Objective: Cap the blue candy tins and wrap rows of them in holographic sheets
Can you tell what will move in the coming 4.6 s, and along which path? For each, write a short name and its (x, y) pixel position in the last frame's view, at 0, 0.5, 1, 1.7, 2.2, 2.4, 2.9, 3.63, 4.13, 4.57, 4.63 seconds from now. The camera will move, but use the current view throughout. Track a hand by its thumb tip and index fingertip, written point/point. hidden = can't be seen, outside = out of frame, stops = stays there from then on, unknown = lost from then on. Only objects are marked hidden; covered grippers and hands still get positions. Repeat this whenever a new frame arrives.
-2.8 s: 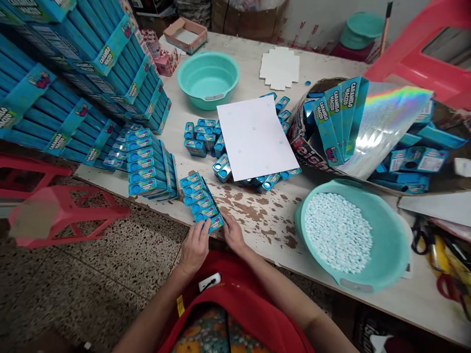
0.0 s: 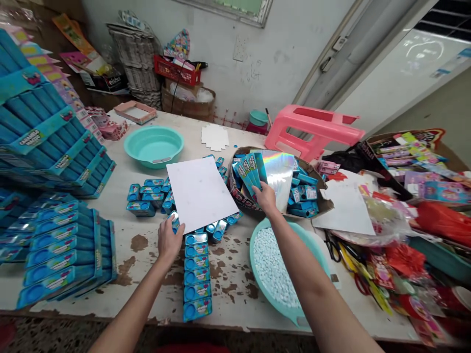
white-backed holographic sticker sheet: (201, 193) (202, 182) stops
blue cardboard display tray: (257, 173) (267, 165) (267, 170) (255, 230) (196, 281) stops
blue cardboard display tray: (249, 174) (257, 166) (258, 172) (261, 184) stops
blue cardboard display tray: (242, 176) (251, 170) (240, 189) stops
pair of blue candy tins: hidden hidden (172, 230) (180, 226) (165, 229) (153, 241) (196, 244) stops
blue candy tin: hidden hidden hidden hidden hidden hidden (138, 212) (127, 221) (135, 225) (147, 231) (147, 231)
left hand: (182, 226)/(175, 216) (190, 198)/(188, 188) (256, 192)/(257, 175) (179, 226)/(176, 211) (167, 237)/(162, 215) (158, 249)/(148, 217) (198, 255)/(210, 227) (130, 216)/(121, 210) (138, 219)/(127, 215) (151, 203)/(152, 197) (151, 202)/(156, 197)
right hand: (255, 187)/(258, 184) (265, 182)/(269, 188) (267, 189)/(270, 191) (262, 265)/(260, 261) (204, 285)/(211, 269) (215, 281)/(216, 280) (213, 282)/(212, 282) (207, 279)/(212, 275) (208, 278)/(212, 273) (208, 278)/(211, 278) (208, 278)/(211, 278)

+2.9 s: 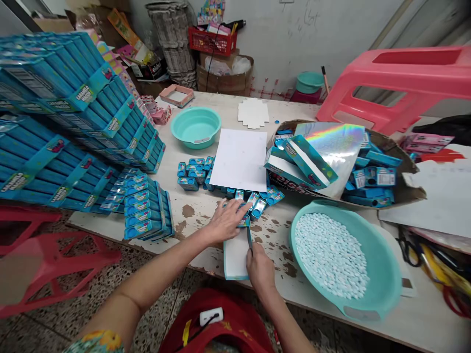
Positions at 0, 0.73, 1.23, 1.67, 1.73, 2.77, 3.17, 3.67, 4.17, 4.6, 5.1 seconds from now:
blue candy tin: (188, 183) (179, 191) (185, 195) (194, 200) (194, 200) (194, 200) (194, 200) (194, 200) (196, 209) (195, 220) (252, 260)
blue candy tin: hidden (196, 175) (196, 175) (197, 175) (197, 174) (200, 197) (200, 197) (200, 197) (201, 203) (195, 208) (246, 244)
blue candy tin: (182, 170) (182, 170) (182, 170) (182, 170) (182, 170) (184, 172) (186, 182) (189, 196) (198, 197) (195, 198) (247, 231)
left hand: (239, 226)/(251, 202) (181, 187)/(173, 182) (186, 191)/(178, 186) (196, 177)/(195, 172) (195, 177)/(198, 173) (189, 171)/(179, 165) unknown
right hand: (253, 251)/(251, 251) (247, 247)/(250, 245) (247, 247)/(250, 244) (247, 247)/(250, 248) (247, 247)/(250, 247) (248, 246)/(250, 246) (247, 246)/(250, 247) (248, 246)/(250, 246) (248, 246)/(250, 244) (255, 258)/(257, 242) (256, 269)/(257, 248)

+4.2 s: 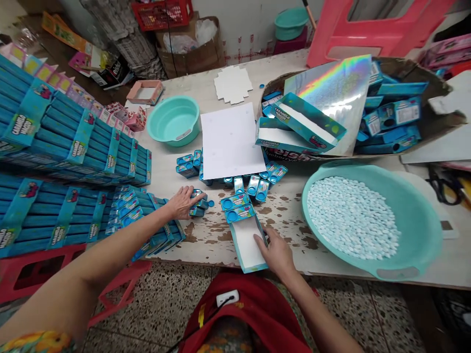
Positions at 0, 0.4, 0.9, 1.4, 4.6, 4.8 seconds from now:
blue candy tin: (196, 210) (190, 228) (262, 255) (264, 256) (254, 253) (254, 253)
blue candy tin: (201, 201) (190, 212) (254, 237) (256, 238) (248, 238) (248, 238)
blue candy tin: (195, 197) (185, 204) (250, 223) (250, 223) (243, 223) (243, 223)
blue candy tin: (252, 185) (252, 185) (252, 185) (252, 185) (254, 186) (265, 204)
left hand: (190, 216)/(205, 193) (191, 233)/(188, 197) (252, 258)/(261, 222) (251, 258)/(265, 222) (255, 254)/(238, 235) (257, 258)/(236, 232)
right hand: (258, 234)/(261, 232) (268, 246)/(267, 229) (272, 257)/(268, 234) (272, 258)/(268, 234) (266, 206)/(259, 207) (276, 207)/(268, 205)

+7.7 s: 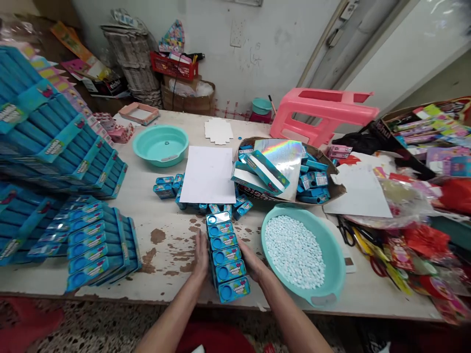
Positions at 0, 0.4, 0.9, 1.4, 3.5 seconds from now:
white-backed holographic sticker sheet: (209, 175) (209, 173) (146, 189) (153, 268) outside
left hand: (210, 235)/(206, 225) (189, 200)/(195, 197) (101, 248)/(102, 244) outside outside
right hand: (238, 235)/(233, 232) (273, 261)/(268, 251) (198, 282)/(187, 267) (170, 284)/(170, 273) outside

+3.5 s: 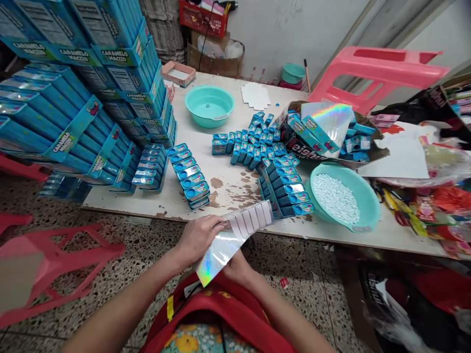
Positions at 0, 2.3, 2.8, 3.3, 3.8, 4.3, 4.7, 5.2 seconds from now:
white-backed holographic sticker sheet: (231, 240) (212, 214) (215, 214) (228, 203) (223, 202) (223, 201) (216, 186) (216, 186)
small holographic sticker: hidden hidden hidden hidden hidden (221, 183) (208, 169) (205, 169)
left hand: (223, 227)/(226, 225) (188, 172)/(192, 172) (194, 204)/(194, 211) (212, 195)/(213, 198) (213, 193)/(214, 198) (211, 191)/(213, 195) (207, 175)/(209, 181) (199, 171)/(200, 172)
right hand: (209, 254)/(208, 247) (225, 170)/(222, 170) (232, 206)/(238, 209) unknown

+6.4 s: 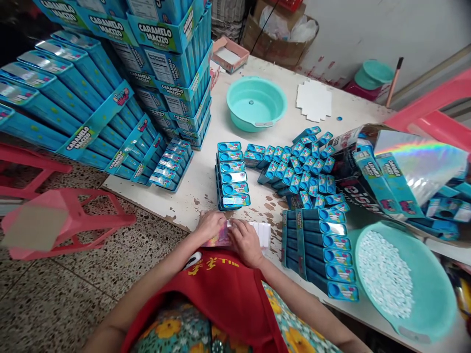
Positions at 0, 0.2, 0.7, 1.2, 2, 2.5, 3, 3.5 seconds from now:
small holographic sticker: hidden (230, 230) (229, 191) (230, 187) stops
small holographic sticker: hidden hidden hidden hidden hidden (227, 219) (227, 176) (232, 177)
left hand: (224, 218)/(224, 225) (222, 216)/(223, 221) (226, 194)/(228, 189) (218, 193)/(218, 194) (218, 216)/(218, 222) (223, 216)/(224, 208) (221, 176)/(221, 173) (213, 194)/(213, 196)
right hand: (231, 235)/(227, 229) (236, 233)/(237, 236) (238, 191)/(240, 194) (248, 188)/(253, 183) (225, 232)/(221, 224) (238, 217)/(243, 222) (236, 175)/(240, 176) (258, 185)/(259, 182)

